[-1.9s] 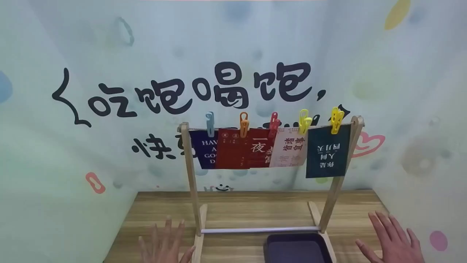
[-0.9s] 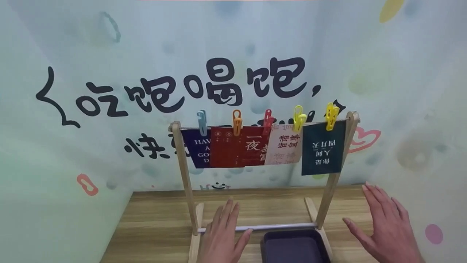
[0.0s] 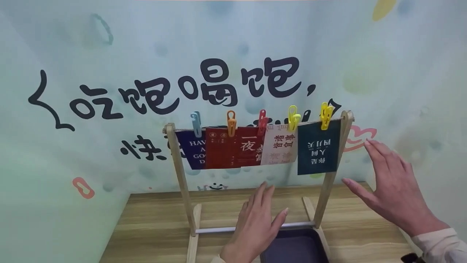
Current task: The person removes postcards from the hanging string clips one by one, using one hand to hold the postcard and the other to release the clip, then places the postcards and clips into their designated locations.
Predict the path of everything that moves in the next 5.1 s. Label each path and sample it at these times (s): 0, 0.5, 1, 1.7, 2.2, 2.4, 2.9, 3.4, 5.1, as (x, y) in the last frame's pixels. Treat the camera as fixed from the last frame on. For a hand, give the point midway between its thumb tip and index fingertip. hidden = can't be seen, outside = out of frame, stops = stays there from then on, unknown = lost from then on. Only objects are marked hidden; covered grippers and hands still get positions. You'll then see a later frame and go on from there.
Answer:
dark teal postcard: (318, 148) (318, 148) (318, 148) (318, 148) (319, 149) (319, 149) (319, 151) (320, 153) (251, 216)
golden yellow clip: (325, 116) (325, 116) (325, 116) (325, 116) (325, 118) (325, 121) (327, 123) (331, 122) (318, 187)
left hand: (279, 191) (289, 180) (296, 169) (303, 160) (306, 161) (306, 163) (307, 165) (306, 168) (242, 227)
right hand: (354, 158) (349, 139) (338, 118) (319, 106) (318, 108) (321, 109) (328, 116) (333, 116) (320, 178)

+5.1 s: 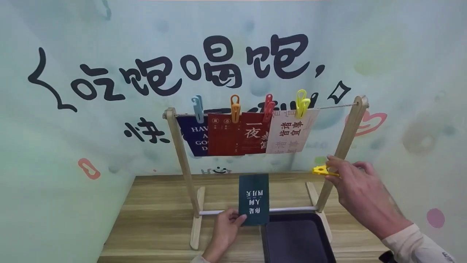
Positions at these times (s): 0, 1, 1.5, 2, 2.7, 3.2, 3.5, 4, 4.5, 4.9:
dark teal postcard: (254, 199) (240, 247) (239, 251) (238, 252) (239, 252) (238, 253) (239, 253) (239, 254) (244, 255) (244, 255)
golden yellow clip: (323, 171) (306, 220) (297, 231) (293, 232) (288, 231) stops
left hand: (245, 209) (231, 258) (229, 261) (229, 260) (227, 259) (228, 261) outside (229, 261) (246, 216) (255, 188)
right hand: (326, 161) (305, 215) (298, 225) (294, 226) (290, 225) (290, 225) (289, 225) (287, 219) (290, 184) (294, 166)

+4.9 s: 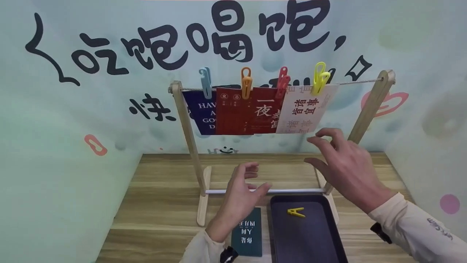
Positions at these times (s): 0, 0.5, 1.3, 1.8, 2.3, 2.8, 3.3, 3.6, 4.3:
pale pink postcard: (305, 110) (305, 110) (305, 110) (301, 107) (303, 108) (303, 111) (304, 112) (303, 113) (301, 121)
lemon yellow clip: (320, 78) (320, 78) (320, 78) (320, 78) (317, 83) (315, 87) (318, 88) (318, 90) (326, 91)
left hand: (264, 169) (274, 141) (283, 120) (286, 113) (287, 119) (290, 121) (292, 123) (290, 125) (287, 132)
right hand: (306, 146) (311, 121) (306, 95) (312, 84) (320, 73) (329, 73) (338, 74) (336, 79) (331, 80)

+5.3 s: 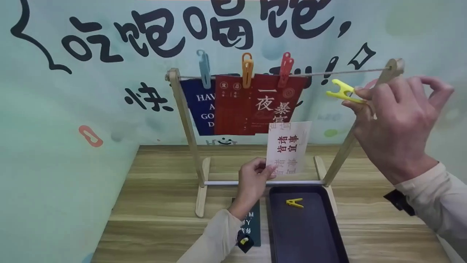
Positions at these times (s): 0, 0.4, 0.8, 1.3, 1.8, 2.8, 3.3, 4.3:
pale pink postcard: (287, 148) (272, 157) (249, 168) (246, 189) (240, 213) (239, 223) stops
lemon yellow clip: (344, 92) (330, 121) (319, 151) (312, 171) (303, 195) (296, 216) stops
left hand: (275, 159) (260, 168) (241, 179) (238, 199) (231, 220) (227, 233) (228, 235) (229, 229)
right hand: (357, 88) (340, 117) (325, 144) (315, 163) (306, 187) (298, 210) (300, 211) (303, 213)

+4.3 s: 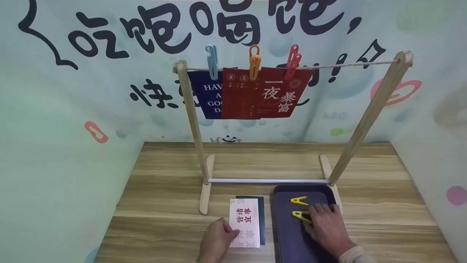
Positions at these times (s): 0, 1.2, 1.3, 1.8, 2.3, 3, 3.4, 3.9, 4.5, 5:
red postcard with large white characters (一夜暴富): (280, 94) (280, 94) (280, 94) (280, 94) (280, 94) (280, 94) (280, 92) (280, 100) (283, 101) (283, 104)
red clip: (293, 61) (293, 61) (293, 61) (293, 61) (293, 61) (293, 61) (293, 62) (293, 67) (295, 72) (302, 70)
left hand: (233, 227) (243, 172) (244, 165) (250, 138) (260, 114) (261, 100) (262, 102) (260, 110) (260, 110) (259, 113)
right hand: (307, 212) (305, 154) (307, 146) (308, 118) (299, 86) (292, 48) (288, 50) (289, 63) (298, 64) (305, 57)

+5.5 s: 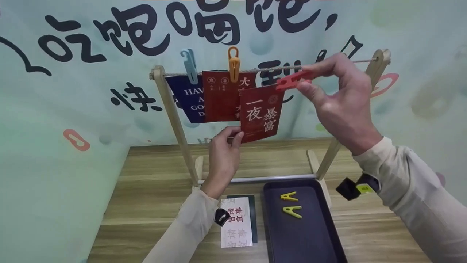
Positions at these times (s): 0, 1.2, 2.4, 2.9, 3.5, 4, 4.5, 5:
red postcard with large white characters (一夜暴富): (260, 114) (242, 175) (236, 222) stops
red clip: (293, 80) (288, 163) (290, 218) (293, 223) stops
left hand: (242, 127) (226, 187) (224, 230) (222, 229) (222, 227) (222, 228) (218, 216) (216, 195)
right hand: (299, 72) (292, 161) (292, 213) (297, 218) (299, 218) (298, 218) (298, 215) (286, 200)

